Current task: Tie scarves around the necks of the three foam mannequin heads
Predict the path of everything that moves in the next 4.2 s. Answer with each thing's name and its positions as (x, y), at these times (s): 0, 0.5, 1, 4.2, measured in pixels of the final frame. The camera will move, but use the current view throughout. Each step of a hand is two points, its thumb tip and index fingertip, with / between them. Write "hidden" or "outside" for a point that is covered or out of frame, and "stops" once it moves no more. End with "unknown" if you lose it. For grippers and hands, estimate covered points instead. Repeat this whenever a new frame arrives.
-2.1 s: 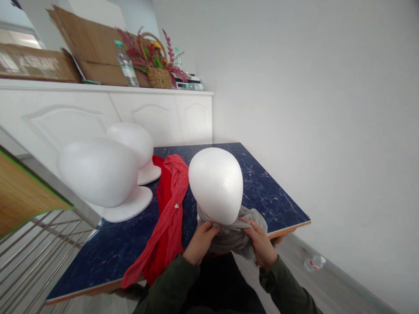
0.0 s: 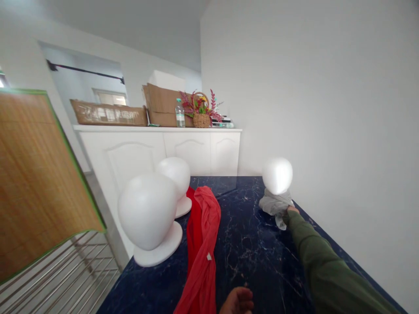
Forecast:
grey scarf: hidden (278, 210) (291, 223) (291, 223)
coral pink scarf: (206, 244) (206, 244) (206, 244) outside

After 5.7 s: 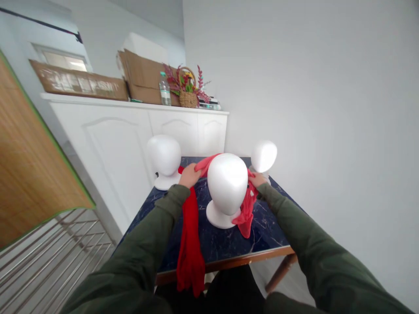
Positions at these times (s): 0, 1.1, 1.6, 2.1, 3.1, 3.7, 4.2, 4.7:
white foam mannequin head: (227, 188) (227, 188) (227, 188) (227, 188) (227, 188) (283, 183) (281, 176) (280, 183)
coral pink scarf: (246, 202) (217, 233) (217, 231) (220, 237) (214, 223) (266, 204) (268, 197) (267, 197)
bright red scarf: (191, 231) (191, 231) (191, 231) (191, 231) (191, 231) (191, 231) (191, 231) (190, 214)
left hand: (201, 170)/(200, 170) (214, 219)/(219, 214) unknown
right hand: (248, 178)/(247, 177) (229, 231)/(230, 222) (222, 233)/(223, 224) (232, 234)/(235, 237) (228, 223)/(233, 210) (275, 211)/(281, 207) (272, 202)/(284, 202) (270, 211)/(289, 211)

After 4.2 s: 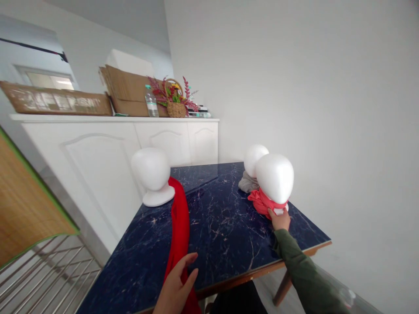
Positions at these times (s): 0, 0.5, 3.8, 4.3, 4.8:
bright red scarf: (180, 229) (180, 234) outside (161, 185) (158, 202)
left hand: (196, 269)/(197, 255) (177, 268)/(187, 249) outside outside (119, 196)/(122, 195)
right hand: (270, 209)/(282, 207) (267, 220)/(287, 217) (324, 284)/outside (303, 176)/(302, 173) unknown

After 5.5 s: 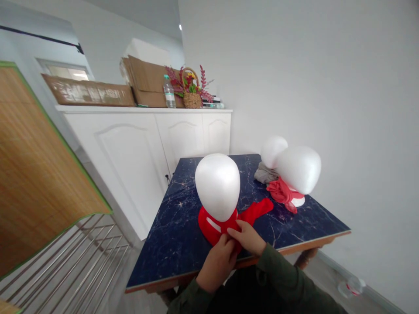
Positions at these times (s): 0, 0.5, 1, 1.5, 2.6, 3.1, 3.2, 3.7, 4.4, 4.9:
white foam mannequin head: (217, 191) (217, 191) (217, 191) (221, 184) hidden hidden (335, 201) (336, 201) (331, 203) (331, 203)
bright red scarf: (223, 227) (227, 231) (213, 225) (223, 234) hidden hidden (301, 230) stops
left hand: (233, 251)/(237, 246) (216, 227)/(218, 224) (184, 224)/(182, 215) (216, 222)/(212, 213) (277, 239)/(279, 227) (277, 237)/(278, 227) (277, 238)/(278, 227) (278, 238)/(278, 227) (243, 215)/(245, 214) (227, 199)/(231, 203)
right hand: (228, 229)/(227, 229) (243, 217)/(239, 219) (246, 212)/(246, 212) (241, 210)/(241, 206) unknown

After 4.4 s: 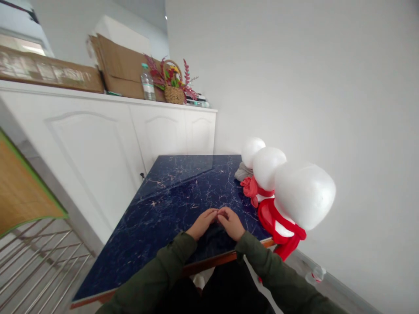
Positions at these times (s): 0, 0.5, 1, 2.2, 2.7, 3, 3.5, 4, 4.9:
left hand: (218, 214)/(220, 213) (204, 198)/(208, 202) (203, 197)/(207, 203) (205, 205)/(209, 199) (204, 207)/(210, 199) (204, 206)/(209, 199) (203, 208)/(209, 199) (203, 208)/(209, 199) (208, 207)/(212, 202)
right hand: (218, 217)/(217, 216) (203, 198)/(198, 205) (203, 196)/(197, 205) (202, 203)/(197, 209) (201, 204)/(197, 209) (201, 205)/(197, 209) (200, 206)/(197, 209) (198, 206)/(198, 207) (275, 239)/(295, 233)

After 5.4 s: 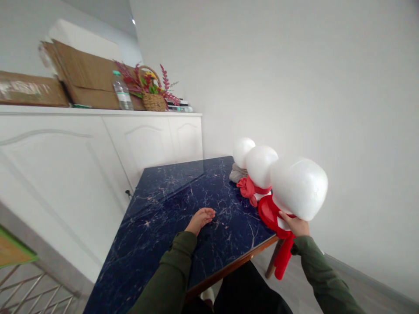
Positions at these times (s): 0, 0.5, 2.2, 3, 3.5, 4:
white foam mannequin head: (297, 191) (298, 192) (202, 176) stops
bright red scarf: (275, 222) (274, 222) (213, 206) (209, 206) (193, 205) (195, 202)
left hand: (211, 216)/(212, 211) (211, 217)/(213, 211) (203, 211)/(200, 211) (203, 209)/(204, 208) (136, 213)/(139, 211) (164, 208)/(159, 203)
right hand: (280, 211)/(288, 203) (283, 208)/(295, 201) (217, 212)/(219, 211) (213, 196)/(217, 202) unknown

